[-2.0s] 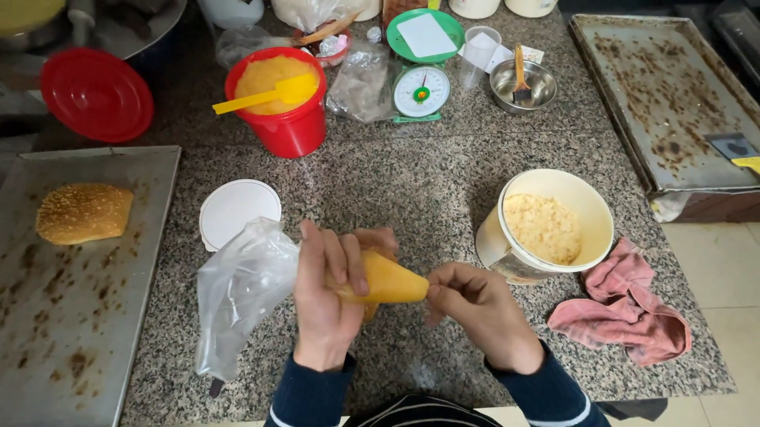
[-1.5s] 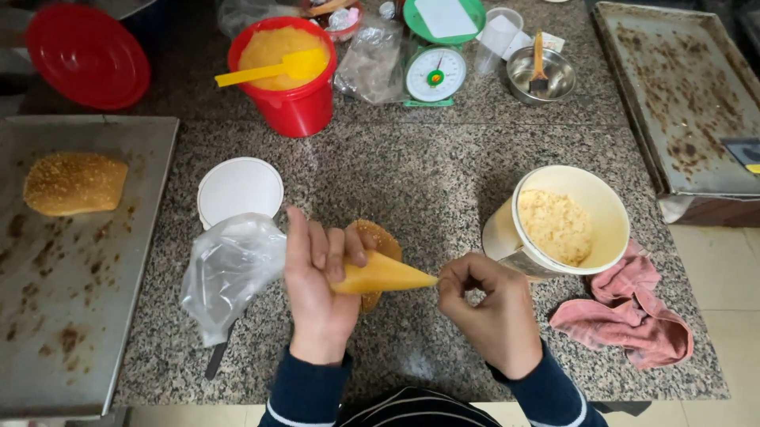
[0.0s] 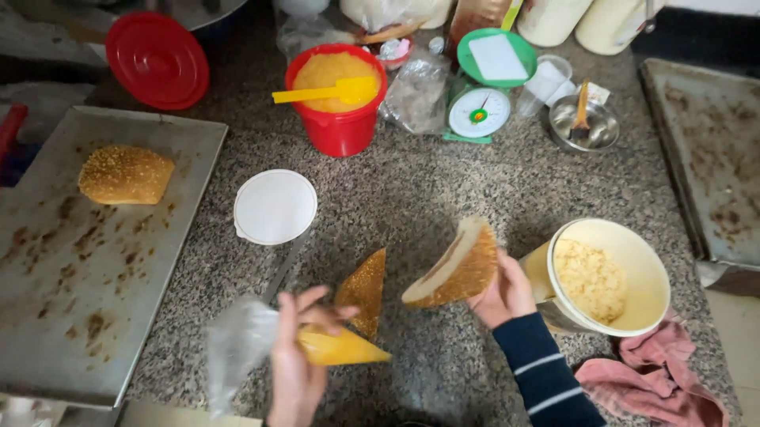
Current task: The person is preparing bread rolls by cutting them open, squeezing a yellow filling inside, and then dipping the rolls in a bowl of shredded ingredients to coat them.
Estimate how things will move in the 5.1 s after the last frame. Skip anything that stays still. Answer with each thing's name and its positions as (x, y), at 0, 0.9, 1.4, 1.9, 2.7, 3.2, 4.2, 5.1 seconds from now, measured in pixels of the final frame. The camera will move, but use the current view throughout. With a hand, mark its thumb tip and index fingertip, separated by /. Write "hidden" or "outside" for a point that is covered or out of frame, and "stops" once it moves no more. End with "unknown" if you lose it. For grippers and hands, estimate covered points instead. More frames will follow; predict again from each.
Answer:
clear piping bag with yellow filling: (323, 345) (324, 316) (380, 337) (351, 325) (338, 331) (320, 353) (259, 258) (289, 292)
sesame bread roll half: (457, 267) (490, 277) (453, 315) (455, 314) (475, 305) (481, 299) (488, 293) (446, 288)
left hand: (285, 295)/(331, 299) (283, 274)/(337, 302) (406, 339)/(440, 363) (428, 320)/(423, 353) (340, 331)/(375, 382) (300, 340)/(351, 394) (295, 267)/(282, 283) (461, 337)/(398, 262)
right hand: (494, 251)/(470, 244) (526, 306)/(490, 262) (463, 349)/(438, 297) (463, 354)/(437, 304) (500, 341)/(453, 267) (510, 334)/(475, 260) (525, 314)/(465, 272) (485, 330)/(440, 294)

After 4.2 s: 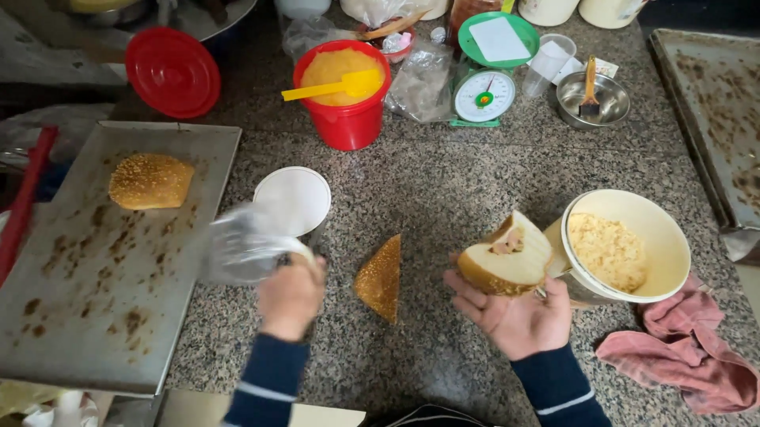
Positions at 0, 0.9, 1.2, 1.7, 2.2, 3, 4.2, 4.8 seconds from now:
clear piping bag with yellow filling: (283, 247) (309, 283) stops
sesame bread roll half: (505, 257) (459, 262) (603, 201) (654, 173) (535, 185) (595, 253) (586, 262) (568, 244)
white tub of shredded topping: (615, 249) (615, 249) (615, 249) (622, 247) (626, 247) (582, 258) (595, 256) (595, 256)
left hand: (316, 253)/(305, 270) (481, 306)/(415, 239) (605, 265)/(557, 163) (662, 230)/(612, 135) (556, 238)/(475, 153) (595, 283)/(602, 226) (588, 286)/(586, 244) (552, 284)/(561, 202)
right hand: (543, 277)/(482, 244) (505, 299)/(459, 268) (512, 334)/(495, 314) (636, 266)/(648, 278) (646, 270)/(661, 272) (618, 266)/(605, 281) (639, 282)/(626, 288) (660, 270)/(652, 281)

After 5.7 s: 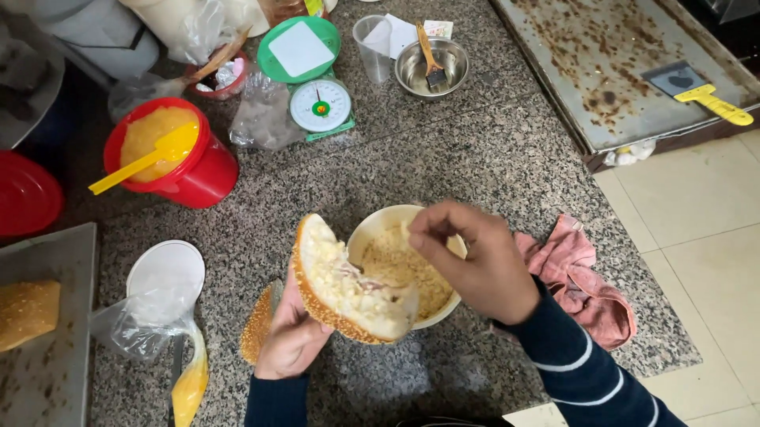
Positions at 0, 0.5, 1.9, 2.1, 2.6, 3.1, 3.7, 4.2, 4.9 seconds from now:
sesame bread roll half: (347, 288) (343, 291) (329, 317) (334, 327) (327, 360) outside outside outside outside
left hand: (333, 327)/(310, 244) (329, 333)/(314, 257) (317, 359)/(303, 278) (323, 370)/(310, 283) (310, 401)/(281, 302) outside outside outside outside
right hand: (412, 249)/(409, 246) (417, 294)/(409, 289) (406, 404)/(370, 345) (380, 380)/(339, 304) (331, 352)/(283, 330) (223, 411)/(220, 360) outside outside (112, 400)/(118, 411)

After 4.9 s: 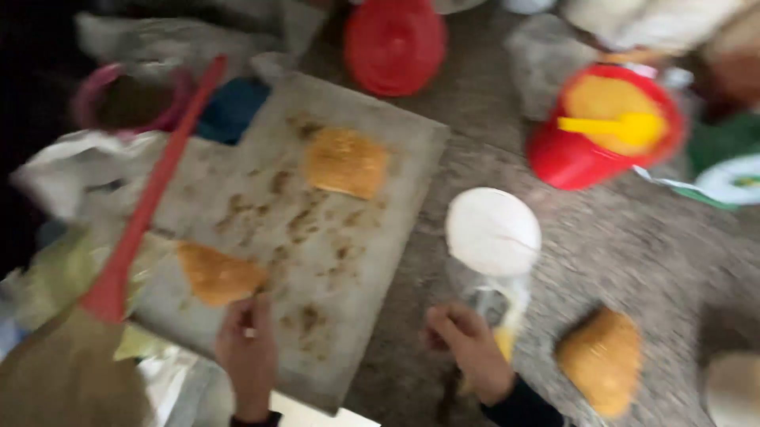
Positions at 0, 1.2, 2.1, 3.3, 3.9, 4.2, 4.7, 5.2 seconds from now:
clear piping bag with yellow filling: (505, 323) (505, 323) (496, 311) outside outside outside outside outside
sesame bread roll half: (603, 362) (602, 380) (742, 426) outside outside outside outside outside
left hand: (263, 302)/(268, 315) (631, 378)/(592, 330) (507, 335)/(485, 311) outside outside outside outside outside
right hand: (432, 314)/(427, 326) outside/(624, 426) outside/(757, 409) outside/(686, 407) outside/(700, 421) outside outside outside

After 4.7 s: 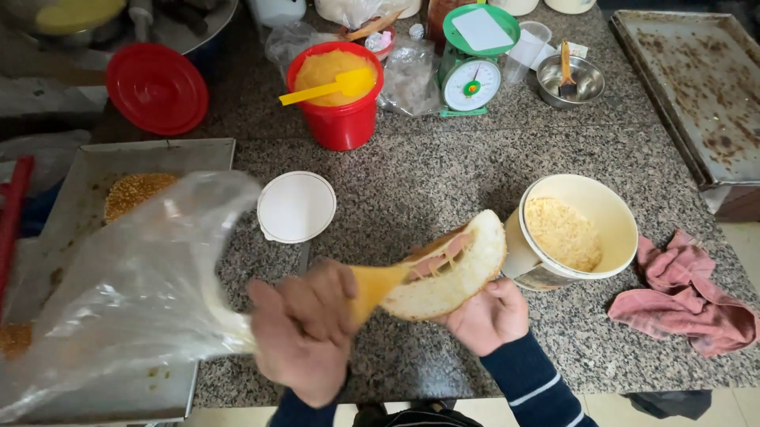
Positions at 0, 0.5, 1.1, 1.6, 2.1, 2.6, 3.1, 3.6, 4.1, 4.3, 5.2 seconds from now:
clear piping bag with yellow filling: (267, 326) (259, 341) (260, 263) (277, 262) (265, 281) stops
sesame bread roll half: (449, 270) (451, 263) (459, 259) (443, 261) (410, 255) (600, 174) (583, 218) (569, 218) (582, 220) (584, 222) (542, 211)
left hand: (267, 295)/(326, 348) (251, 318)/(315, 361) (197, 234)/(261, 236) (286, 278)/(263, 271) (427, 297)/(367, 235) (606, 219)/(599, 137) (595, 252)/(587, 195) (591, 250)/(574, 197) (600, 251)/(584, 201) (600, 249)/(585, 203) (559, 235)/(528, 172)
right hand: (486, 287)/(443, 245) (493, 284)/(456, 238) (500, 272)/(461, 240) (479, 271)/(425, 251) (458, 276)/(400, 259) (570, 306)/(533, 291) (635, 277)/(606, 267) (642, 262)/(609, 255) (653, 264)/(622, 258) (654, 260)/(627, 255) (654, 213)/(653, 200)

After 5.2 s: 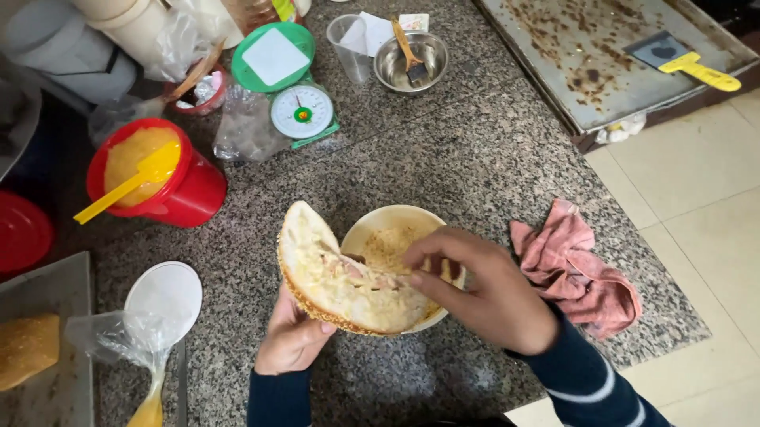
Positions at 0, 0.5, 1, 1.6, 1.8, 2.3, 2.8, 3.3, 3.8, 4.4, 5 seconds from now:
sesame bread roll half: (344, 279) (344, 295) (336, 319) outside outside outside outside outside stops
whole sesame bread roll: (27, 350) (27, 350) (27, 350) (27, 350) (27, 350) (27, 350) (27, 350) (31, 350) (37, 340) outside (281, 331)
left hand: (335, 326)/(313, 244) (334, 340)/(320, 252) (323, 371)/(307, 279) outside outside outside outside outside/(29, 377) outside/(14, 362) outside (247, 317)/(260, 308)
right hand: (413, 281)/(410, 266) (399, 307)/(416, 259) (400, 332)/(405, 271) (254, 382)/(244, 351) outside outside outside (146, 386)/(150, 389) (210, 354)/(210, 361) (269, 335)/(265, 336) (401, 356)/(388, 351)

